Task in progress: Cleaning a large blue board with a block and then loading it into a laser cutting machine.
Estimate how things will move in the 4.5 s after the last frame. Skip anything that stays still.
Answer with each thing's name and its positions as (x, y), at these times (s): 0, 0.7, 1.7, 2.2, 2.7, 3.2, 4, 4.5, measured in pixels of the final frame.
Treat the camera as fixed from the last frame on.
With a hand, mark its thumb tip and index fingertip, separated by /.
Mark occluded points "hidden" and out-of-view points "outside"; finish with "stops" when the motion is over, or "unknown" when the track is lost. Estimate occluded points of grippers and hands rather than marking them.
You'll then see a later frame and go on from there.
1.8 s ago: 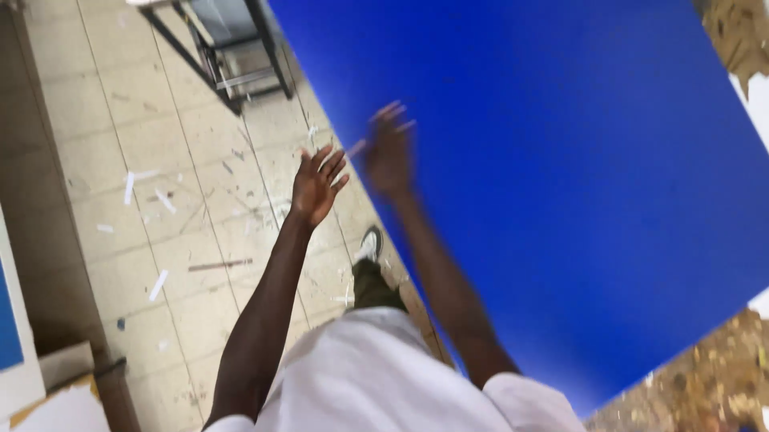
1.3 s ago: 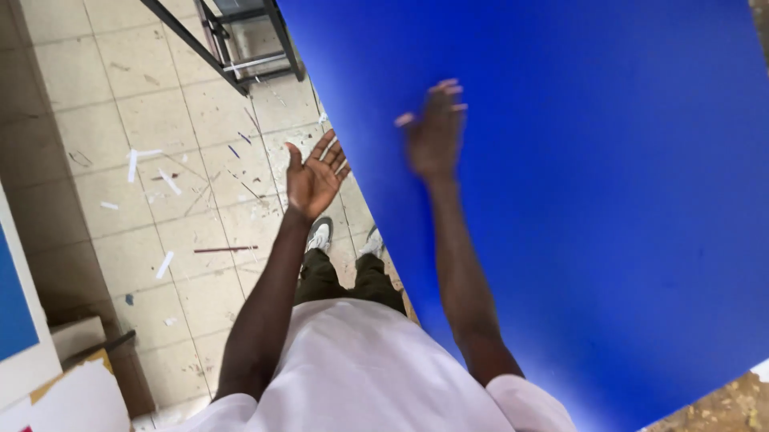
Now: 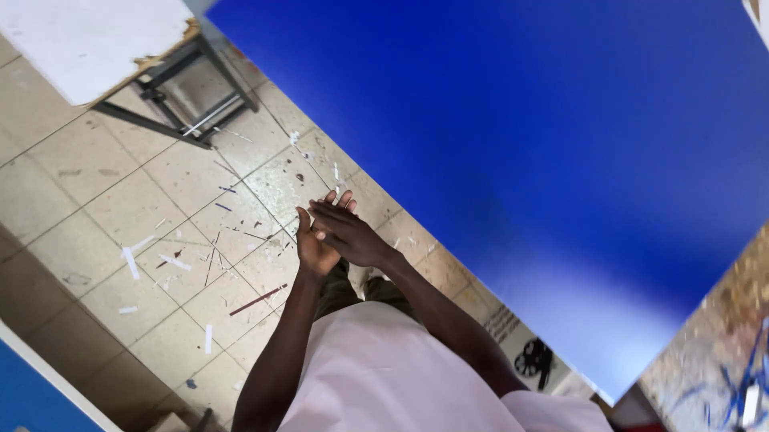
large blue board with brown back: (529, 132) (529, 132) (529, 132) (499, 158) (483, 135) (458, 125) (449, 111) (427, 151)
left hand: (298, 207)/(334, 190) (411, 298)/(452, 287) (516, 320)/(515, 307) (528, 325)/(527, 316) (525, 329)/(516, 312) (484, 255)/(485, 247) (449, 317)/(453, 298) (327, 342)/(320, 311)
right hand: (320, 236)/(307, 212) (443, 308)/(430, 277) (596, 377)/(590, 369) (601, 373)/(602, 368) (582, 365)/(571, 359) (504, 338)/(503, 323) (462, 345)/(465, 325) (389, 368)/(391, 347)

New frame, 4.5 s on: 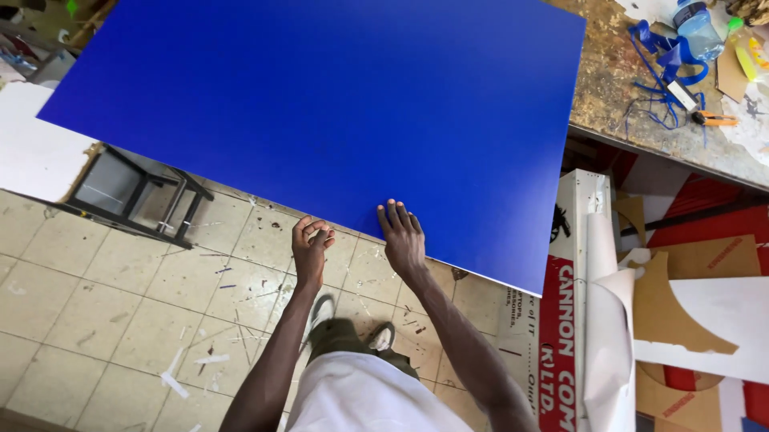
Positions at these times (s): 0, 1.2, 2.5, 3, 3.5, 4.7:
large blue board with brown back: (336, 108) (322, 108) (339, 91) (357, 99) (349, 94) (344, 89)
left hand: (329, 228)/(313, 217) (280, 212)/(293, 192) (301, 201)/(307, 180) (317, 211)/(319, 190) stops
right hand: (396, 232)/(380, 207) (393, 252)/(377, 218) (396, 232)/(383, 201) (393, 232)/(381, 202) (392, 234)/(380, 204) (359, 221)/(350, 190)

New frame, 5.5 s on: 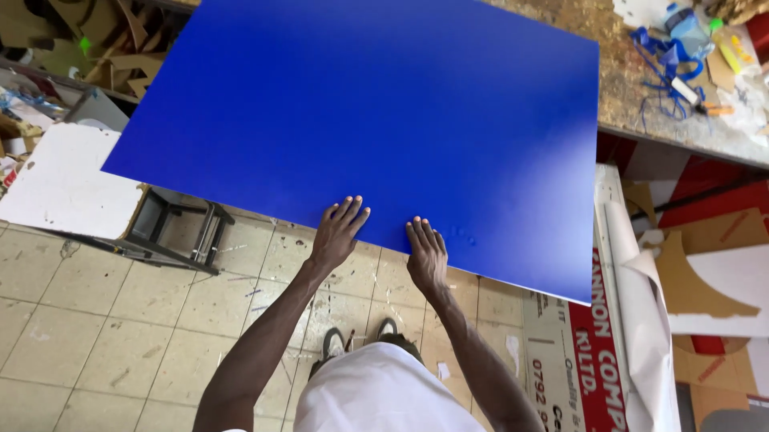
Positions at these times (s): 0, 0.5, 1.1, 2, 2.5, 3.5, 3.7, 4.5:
large blue board with brown back: (379, 126) (371, 149) (391, 241) (480, 427) (435, 411) (298, 378) (268, 365) (156, 279)
left hand: (352, 238)/(370, 211) (366, 283)/(383, 260) (381, 346)/(394, 339) (410, 393)/(422, 391) (396, 386)/(403, 385) (300, 343)/(300, 344) (275, 325)/(273, 327) (181, 259)/(175, 255)
right hand: (420, 250)/(408, 223) (415, 287)/(402, 259) (436, 359)/(419, 335) (477, 402)/(463, 396) (447, 386)/(440, 387) (335, 339)/(330, 335) (304, 323)/(300, 318) (201, 261)/(201, 257)

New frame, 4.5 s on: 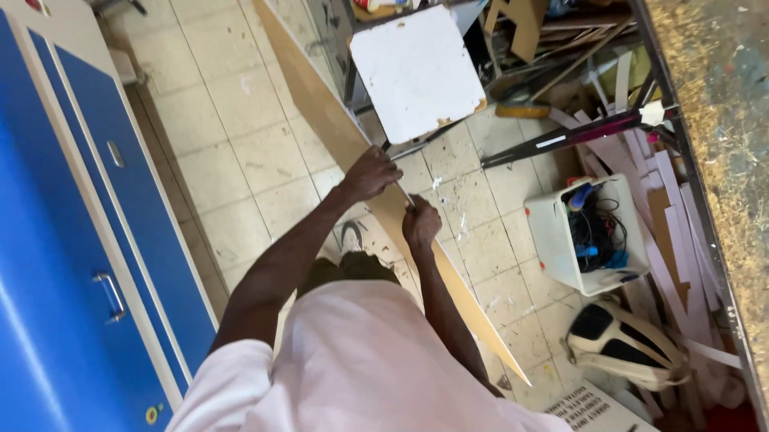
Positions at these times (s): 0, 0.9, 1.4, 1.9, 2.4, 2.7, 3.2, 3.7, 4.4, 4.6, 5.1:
large blue board with brown back: (382, 198) (385, 177) (371, 159) (345, 66) stops
left hand: (396, 185)/(397, 180) (401, 151)/(414, 134) (319, 153)/(317, 143) (141, 200)/(160, 177) (109, 274)/(78, 266) (127, 431)/outside outside outside outside outside outside
right hand: (407, 204)/(408, 199) (422, 173)/(432, 158) (364, 134)/(375, 110) (111, 200)/(87, 185) (35, 325)/(61, 354) (103, 413)/(117, 422) outside outside outside outside outside

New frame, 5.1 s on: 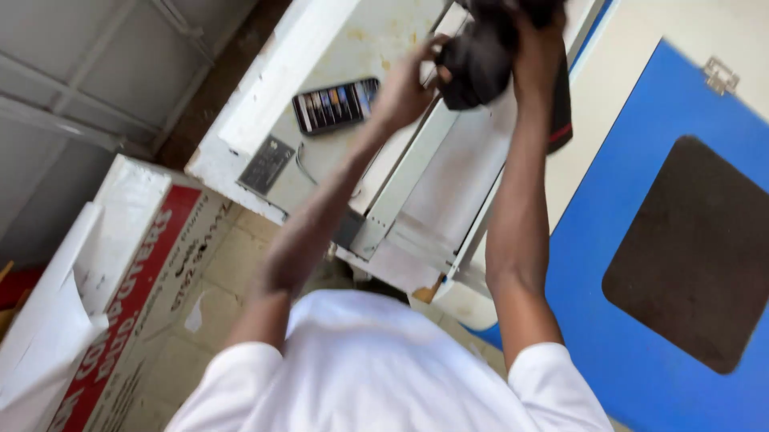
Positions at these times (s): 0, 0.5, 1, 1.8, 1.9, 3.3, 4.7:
black printed garment: (499, 48) (447, 48) stops
blue laser cutter lid: (667, 264) (667, 264) (667, 264) (667, 264) (667, 264) (640, 311) outside
left hand: (435, 79)/(443, 37) (359, 63)/(360, 67) (360, 77)/(365, 73) (503, 331)/(512, 324) (525, 378)/(535, 370) (621, 406)/(610, 399) outside
right hand: (514, 19)/outside (418, 90)/(418, 81) (383, 93)/(396, 87) (514, 313)/(514, 302) (537, 362)/(537, 350) (655, 426)/(644, 423) outside

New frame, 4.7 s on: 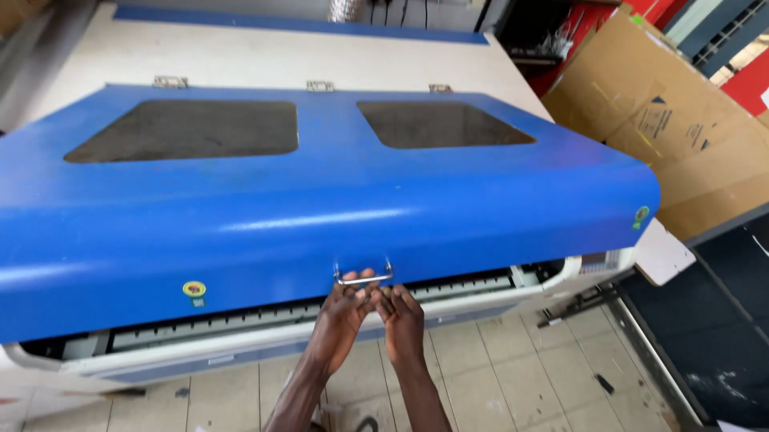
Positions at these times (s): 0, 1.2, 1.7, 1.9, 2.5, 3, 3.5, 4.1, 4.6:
blue laser cutter lid: (330, 192) (349, 54) outside (359, 5) outside outside outside outside hidden
left hand: (358, 293)/(357, 275) (353, 155)/(312, 108) (345, 106)/(317, 59) unknown
right hand: (394, 288)/(386, 282) (356, 145)/(383, 104) (348, 94)/(374, 54) (346, 90)/(376, 56) outside outside (335, 60)/(348, 26) (376, 245)/(376, 225) (418, 305)/(412, 286)

